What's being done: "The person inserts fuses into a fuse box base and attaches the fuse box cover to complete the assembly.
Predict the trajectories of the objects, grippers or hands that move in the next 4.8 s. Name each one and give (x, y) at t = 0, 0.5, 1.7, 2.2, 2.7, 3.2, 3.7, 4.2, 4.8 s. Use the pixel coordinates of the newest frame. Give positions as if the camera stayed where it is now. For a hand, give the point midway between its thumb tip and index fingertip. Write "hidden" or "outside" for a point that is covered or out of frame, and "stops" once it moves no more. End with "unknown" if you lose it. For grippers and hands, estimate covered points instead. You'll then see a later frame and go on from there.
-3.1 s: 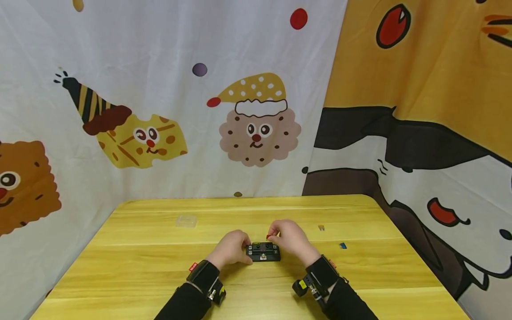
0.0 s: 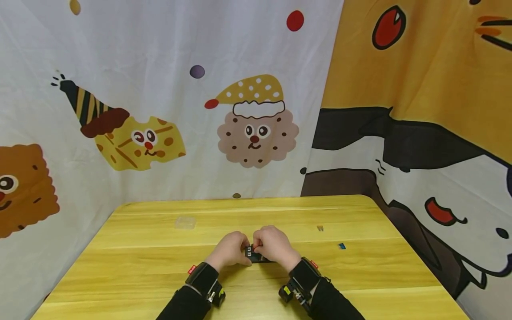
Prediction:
right hand: (258, 251) (258, 251) (257, 252) (256, 253) (257, 253) (258, 253) (258, 252) (262, 248) (272, 244)

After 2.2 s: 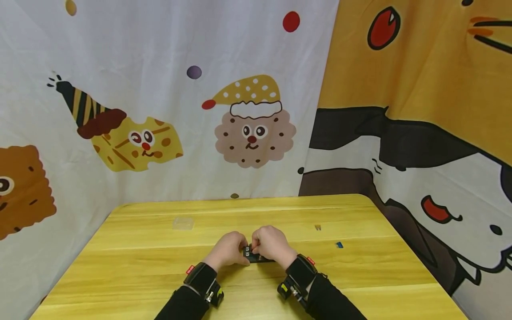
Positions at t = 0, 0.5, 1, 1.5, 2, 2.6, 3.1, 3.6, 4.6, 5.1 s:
right hand: (255, 253) (255, 253) (256, 253) (256, 252) (260, 247) (270, 244) (288, 242) (306, 239) (335, 236) (345, 237)

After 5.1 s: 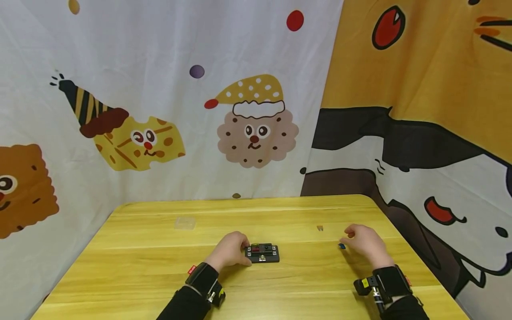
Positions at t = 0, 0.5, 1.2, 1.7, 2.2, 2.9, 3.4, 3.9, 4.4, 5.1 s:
blue blade fuse: (342, 246) (341, 245) (340, 246) (340, 246) (340, 244) (340, 244) (336, 242) (321, 239) (301, 239) (282, 239)
right hand: (347, 238) (349, 246) (348, 248) (347, 247) (347, 248) (347, 247) (343, 246) (328, 242) (308, 241) (287, 241)

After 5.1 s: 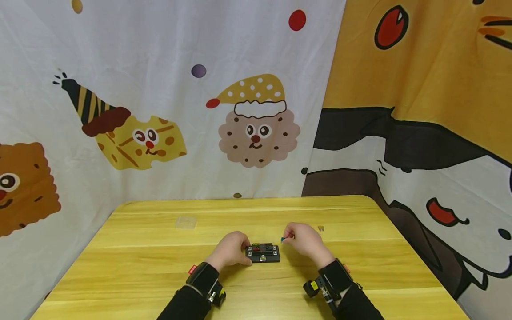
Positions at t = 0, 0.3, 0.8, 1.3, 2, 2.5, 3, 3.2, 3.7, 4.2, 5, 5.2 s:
blue blade fuse: (282, 239) (276, 239) (270, 240) (267, 241) (267, 242) stops
right hand: (288, 241) (282, 242) (275, 242) (272, 243) stops

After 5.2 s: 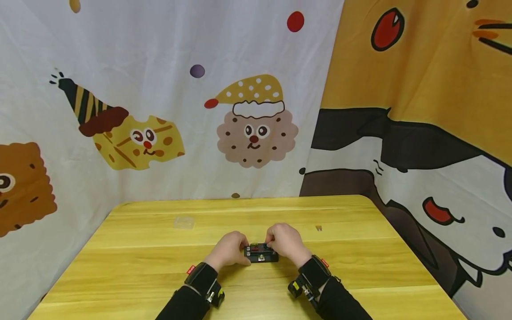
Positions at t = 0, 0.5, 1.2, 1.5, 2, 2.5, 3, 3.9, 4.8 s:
right hand: (270, 246) (270, 245) (274, 242) (281, 240) (291, 237) (303, 233) (313, 231) (324, 227) (322, 230)

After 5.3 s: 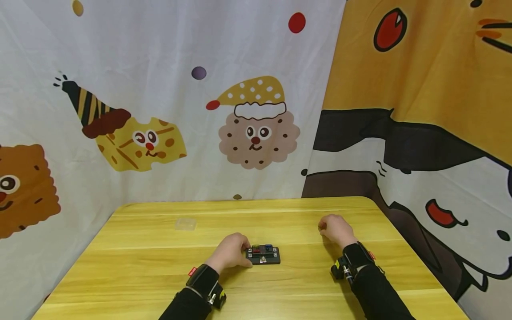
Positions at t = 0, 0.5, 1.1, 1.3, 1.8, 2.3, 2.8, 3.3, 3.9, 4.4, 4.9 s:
amber blade fuse: (322, 230) (321, 230) (322, 233) (321, 235) (316, 234) (308, 234) (299, 236) (289, 240) (281, 244) (275, 245) (271, 248)
right hand: (324, 232) (324, 233) (326, 235) (326, 237) (321, 235) (313, 234) (303, 236) (293, 241) (285, 244) (280, 246) (274, 249)

